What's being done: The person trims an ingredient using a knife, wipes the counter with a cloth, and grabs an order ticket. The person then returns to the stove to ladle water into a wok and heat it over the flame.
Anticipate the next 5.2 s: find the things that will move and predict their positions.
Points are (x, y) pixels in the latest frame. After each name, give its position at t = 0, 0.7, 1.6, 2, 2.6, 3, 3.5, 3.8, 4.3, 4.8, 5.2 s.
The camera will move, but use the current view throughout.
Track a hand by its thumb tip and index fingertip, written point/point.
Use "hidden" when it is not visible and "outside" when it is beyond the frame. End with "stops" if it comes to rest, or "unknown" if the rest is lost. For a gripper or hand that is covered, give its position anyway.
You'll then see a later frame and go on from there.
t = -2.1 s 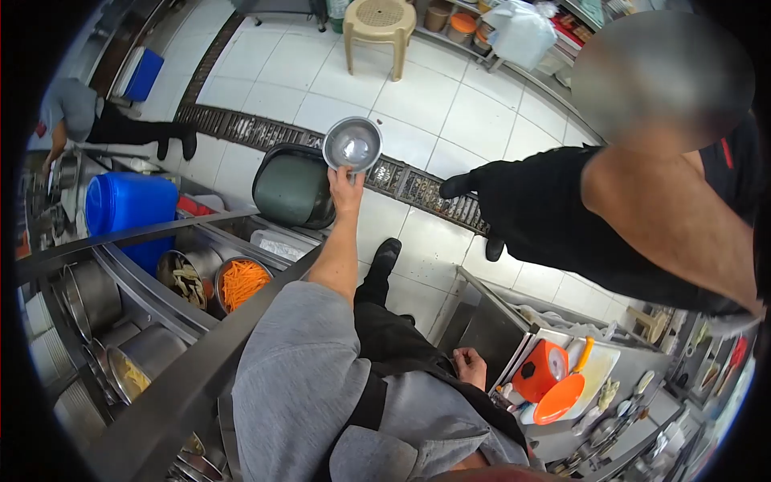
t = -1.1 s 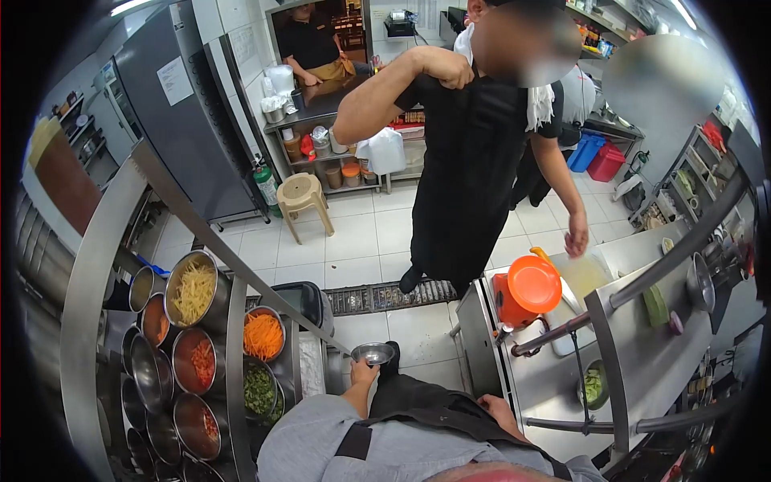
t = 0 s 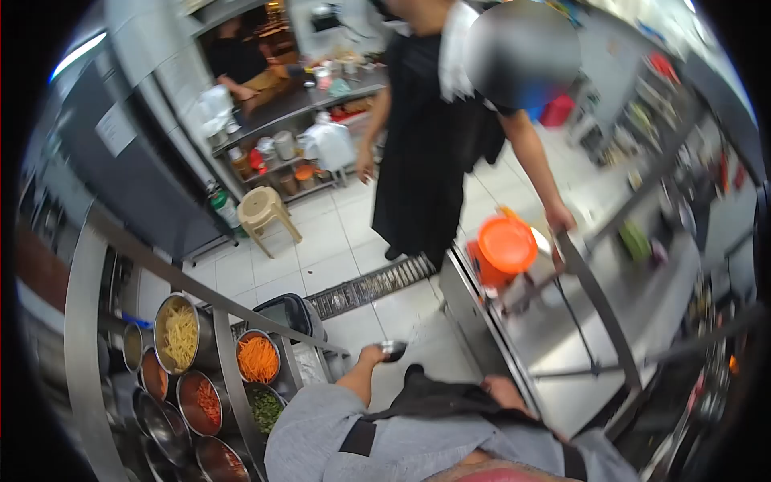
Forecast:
small steel bowl: (390, 351) (551, 433) hidden hidden hidden hidden hidden hidden hidden hidden (585, 313)
left hand: (390, 358)/(380, 352) (551, 436)/(551, 430) (679, 359)/(674, 349) (678, 122)/(668, 116) (668, 123)/(665, 121) (668, 124)/(665, 123) (668, 125)/(666, 123) (669, 127)/(667, 124) (668, 125)/(667, 124) (669, 127)/(667, 127) (689, 218)/(691, 217)
right hand: (484, 390)/(485, 388) outside (554, 462)/(555, 463) (547, 457)/(546, 457) (535, 477)/(534, 478) (537, 469)/(537, 468) (535, 478)/(534, 476) (536, 474)/(536, 474) (533, 477)/(534, 477) (537, 479)/(537, 478) (531, 476)/(530, 477)

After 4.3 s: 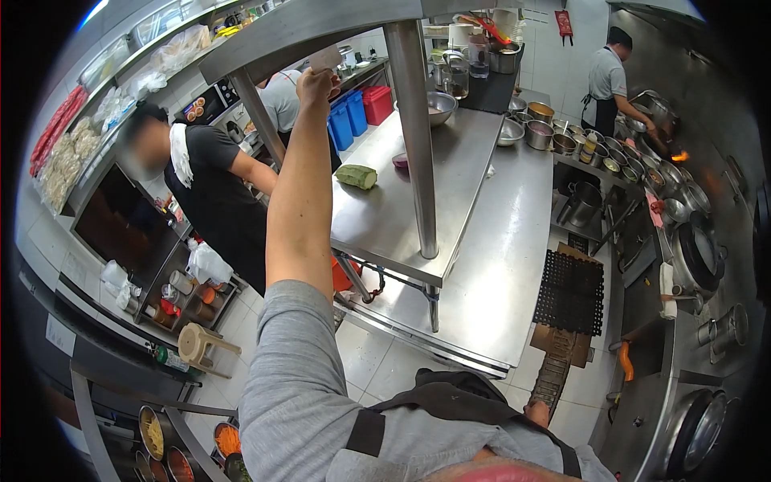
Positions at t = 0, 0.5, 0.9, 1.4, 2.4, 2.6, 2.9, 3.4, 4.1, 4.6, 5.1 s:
left hand: (330, 70)/(331, 70) (330, 71)/(332, 71) (336, 125)/(354, 118) (443, 212)/(432, 191) unknown
right hand: (527, 409)/(529, 407) (529, 408)/(530, 407) (529, 408)/(531, 408) (548, 433)/(547, 431) unknown

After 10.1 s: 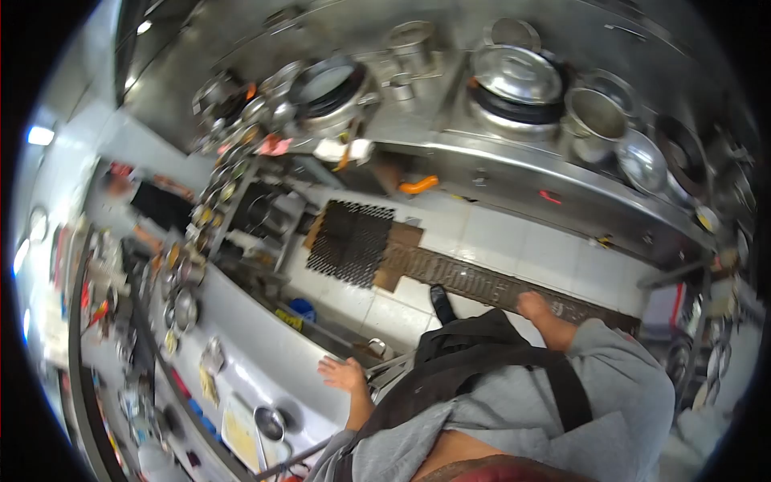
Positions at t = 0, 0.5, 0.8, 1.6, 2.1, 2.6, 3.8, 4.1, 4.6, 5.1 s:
right hand: (520, 304)/(521, 303) (524, 305)/(522, 306) (523, 303)/(522, 305) (523, 303)/(521, 304) (520, 304)/(520, 304) (521, 304)/(521, 305) (516, 300)/(517, 302) (524, 298)/(524, 298) (569, 259)/(572, 262) (649, 189)/(647, 198)

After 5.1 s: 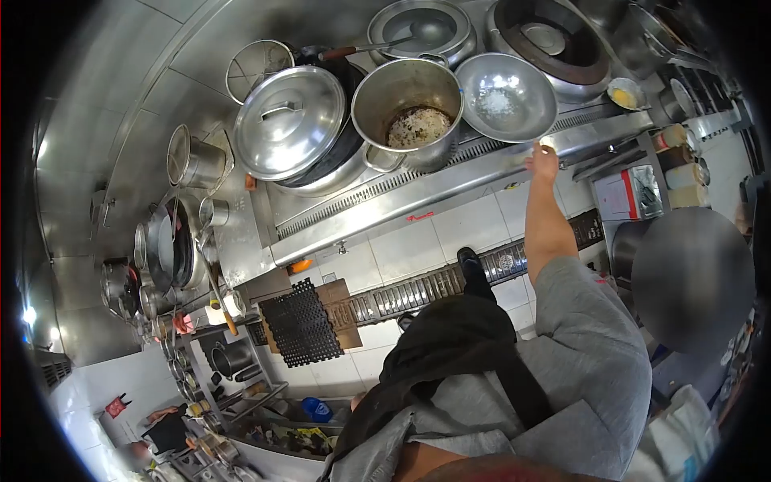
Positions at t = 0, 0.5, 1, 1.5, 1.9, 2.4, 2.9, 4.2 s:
large steel mixing bowl: (506, 98) (528, 98) (466, 268) (262, 282) (232, 252) (226, 247) stops
left hand: (373, 400)/(367, 394) (355, 343)/(350, 338) (357, 381)/(354, 377) (340, 423)/(336, 420) (341, 422)/(343, 421) (305, 408)/(308, 407) (285, 393)/(287, 391) (254, 392)/(255, 388)
right hand: (534, 140)/(537, 148) (562, 141)/(563, 144) (530, 301)/(531, 303) (294, 289)/(297, 288) (250, 263)/(255, 262) (251, 265)/(260, 266) (284, 320)/(290, 318) (243, 328)/(247, 325)

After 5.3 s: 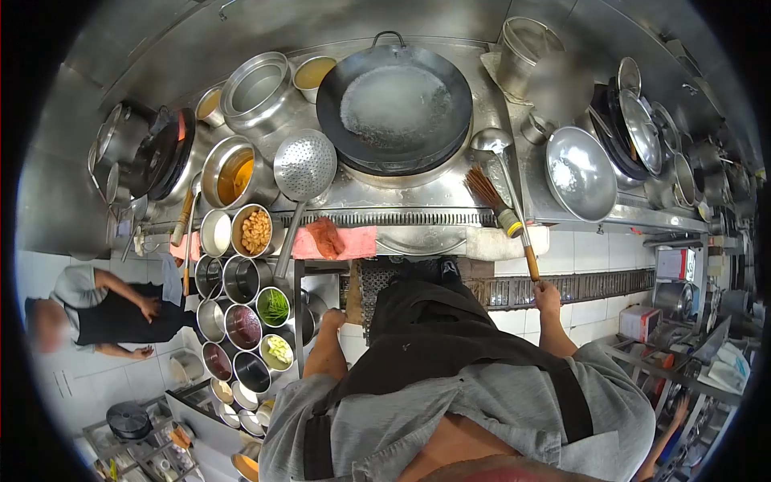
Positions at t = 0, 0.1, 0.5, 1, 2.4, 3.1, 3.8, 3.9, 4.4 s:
steel ladle with wooden handle: (513, 199) (513, 199) (513, 199) (513, 199) (513, 199) (513, 199) (513, 199) (513, 199) (529, 186)
left hand: (345, 320)/(340, 319) (345, 317)/(340, 319) (364, 306)/(361, 306) (388, 343)/(382, 344) unknown
right hand: (536, 286)/(540, 287) (533, 295)/(535, 297) (544, 298)/(545, 299) (544, 281)/(543, 281) (689, 339)/(695, 323) (694, 345)/(702, 328) (575, 231)/(577, 221) (540, 251)/(545, 240) (542, 249)/(545, 239)

